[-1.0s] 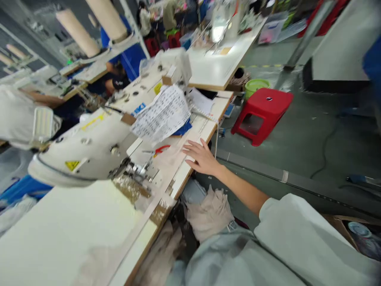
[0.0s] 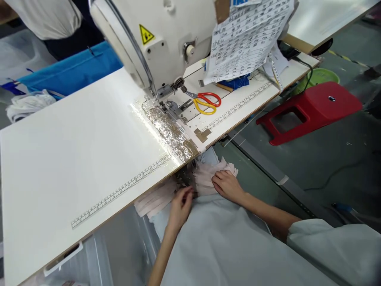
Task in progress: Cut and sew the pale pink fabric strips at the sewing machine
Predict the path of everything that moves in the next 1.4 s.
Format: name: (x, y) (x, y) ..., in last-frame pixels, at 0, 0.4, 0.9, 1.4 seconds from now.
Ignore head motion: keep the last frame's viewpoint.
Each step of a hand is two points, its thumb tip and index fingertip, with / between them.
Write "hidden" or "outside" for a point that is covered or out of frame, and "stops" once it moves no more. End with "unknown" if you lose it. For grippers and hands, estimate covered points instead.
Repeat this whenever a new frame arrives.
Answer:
pale pink fabric strip: hidden (209, 181) (201, 194) (178, 149)
left hand: (191, 194)/(191, 189) (208, 174)/(212, 181) (142, 228)/(139, 237) (86, 220)/(95, 200)
right hand: (213, 181)/(215, 183) (214, 179)/(213, 181) (236, 169)/(241, 154) (232, 117)/(224, 113)

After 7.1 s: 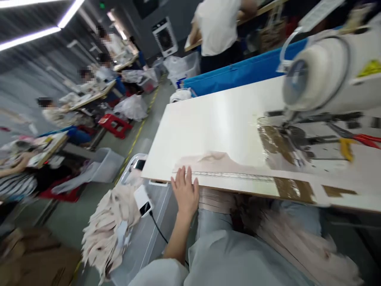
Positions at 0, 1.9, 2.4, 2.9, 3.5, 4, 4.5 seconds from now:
pale pink fabric strip: (286, 174) (297, 173) (305, 173) (290, 173) (235, 199) hidden hidden

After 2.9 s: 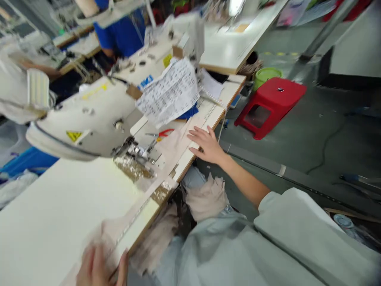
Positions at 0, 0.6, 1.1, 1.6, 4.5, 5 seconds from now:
pale pink fabric strip: (154, 187) (164, 228) hidden hidden hidden hidden
pale pink fabric strip: hidden hidden hidden (203, 210) (158, 187) (159, 179)
left hand: (123, 249)/(113, 239) outside/(128, 281) (194, 230)/(199, 226) (201, 220)/(206, 220) unknown
right hand: (189, 149)/(187, 139) (195, 200)/(195, 198) (208, 209)/(208, 208) (202, 199)/(205, 200) (187, 156)/(183, 148) (189, 142)/(187, 136)

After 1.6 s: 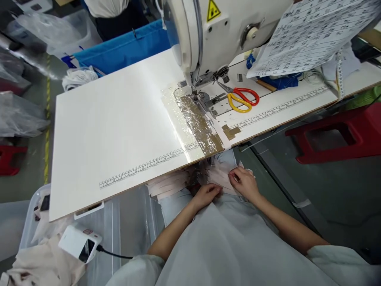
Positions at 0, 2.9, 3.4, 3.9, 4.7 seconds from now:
pale pink fabric strip: (225, 182) (207, 138) (213, 131) (206, 136) (176, 180)
right hand: (230, 173)/(230, 176) (256, 126)/(254, 115) (267, 113)/(266, 104) (257, 127)/(259, 114) (228, 181)/(230, 180)

